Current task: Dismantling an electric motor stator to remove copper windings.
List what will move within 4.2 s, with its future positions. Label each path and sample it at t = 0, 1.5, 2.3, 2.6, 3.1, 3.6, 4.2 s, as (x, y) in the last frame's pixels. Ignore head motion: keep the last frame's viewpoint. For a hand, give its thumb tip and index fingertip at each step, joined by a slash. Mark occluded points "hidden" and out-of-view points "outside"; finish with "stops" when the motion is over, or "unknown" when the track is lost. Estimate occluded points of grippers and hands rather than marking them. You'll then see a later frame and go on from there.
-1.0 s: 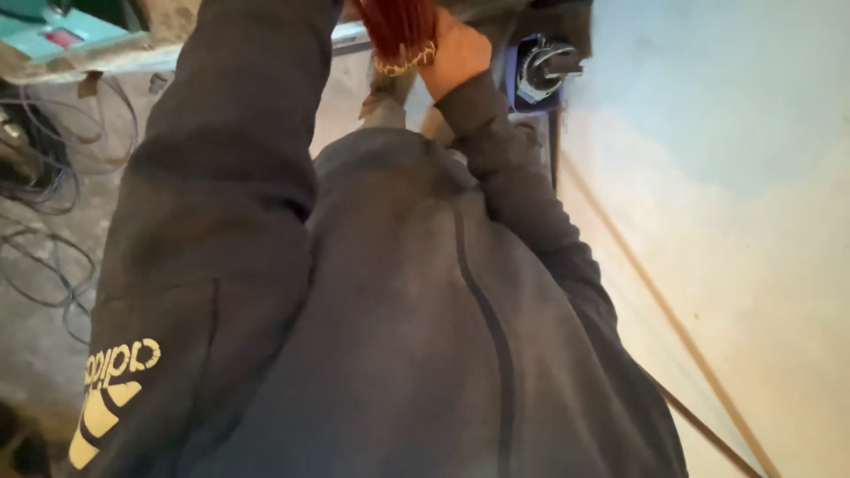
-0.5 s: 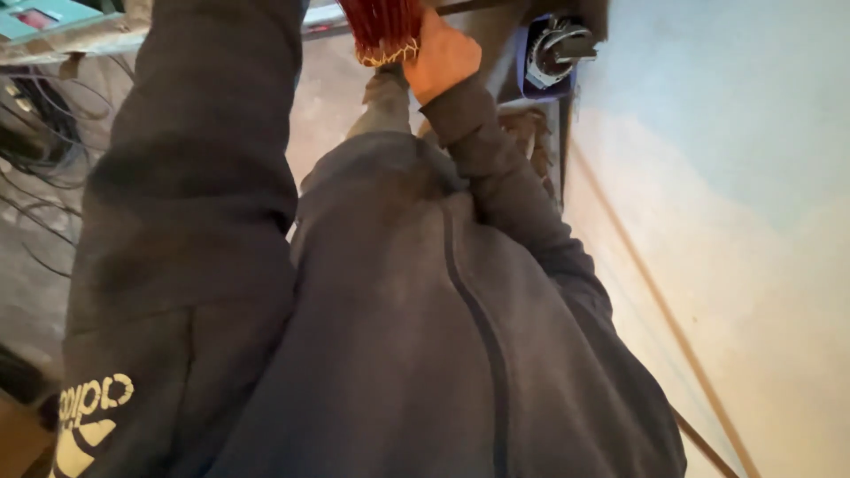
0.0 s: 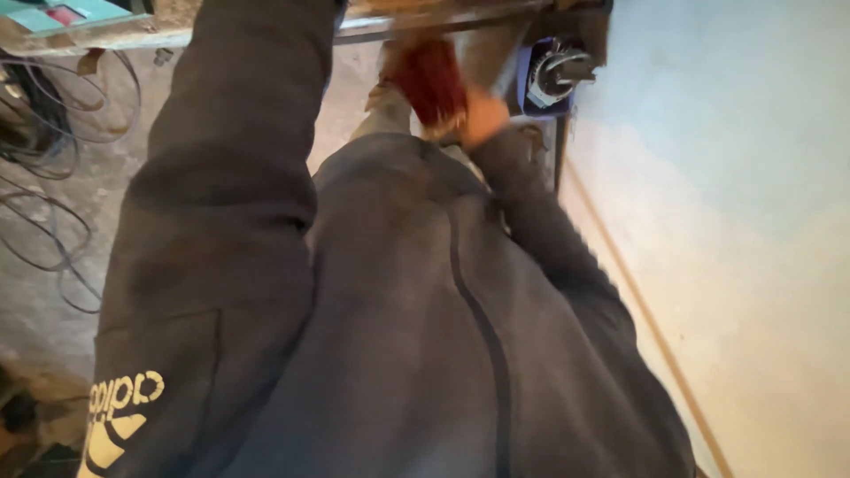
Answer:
copper winding bundle with string lacing: (433, 85) (393, 134) (391, 161) (385, 170) (393, 175) (389, 150) (389, 146)
left hand: (107, 173)/(82, 118) (398, 156)/(402, 89) (384, 200)/(372, 87) (375, 221)/(366, 98) (357, 236)/(394, 109) (375, 210)/(404, 114) (381, 177)/(400, 124)
right hand: (446, 116)/(452, 92) (406, 161)/(427, 93) (375, 201)/(401, 100) (388, 183)/(404, 119) (396, 201)/(404, 141) (376, 197)/(403, 93) (377, 196)/(397, 123)

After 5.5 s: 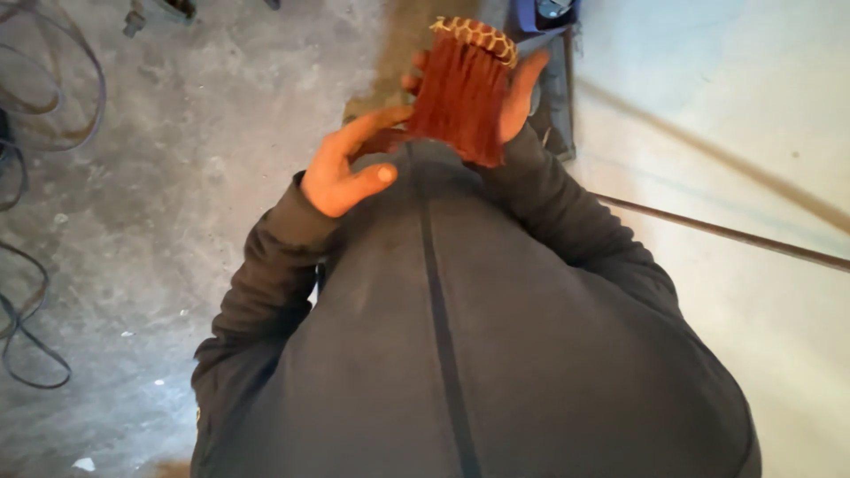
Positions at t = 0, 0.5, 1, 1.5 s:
copper winding bundle with string lacing: (462, 93) (442, 112) (384, 100) (150, 152)
left hand: (392, 176)/(404, 107) (410, 160)/(392, 85) (418, 166)/(378, 71) (195, 216)/(158, 84)
right hand: (548, 46)/(443, 41) (464, 133)/(443, 42) (425, 165)/(416, 35) (361, 50)/(329, 6)

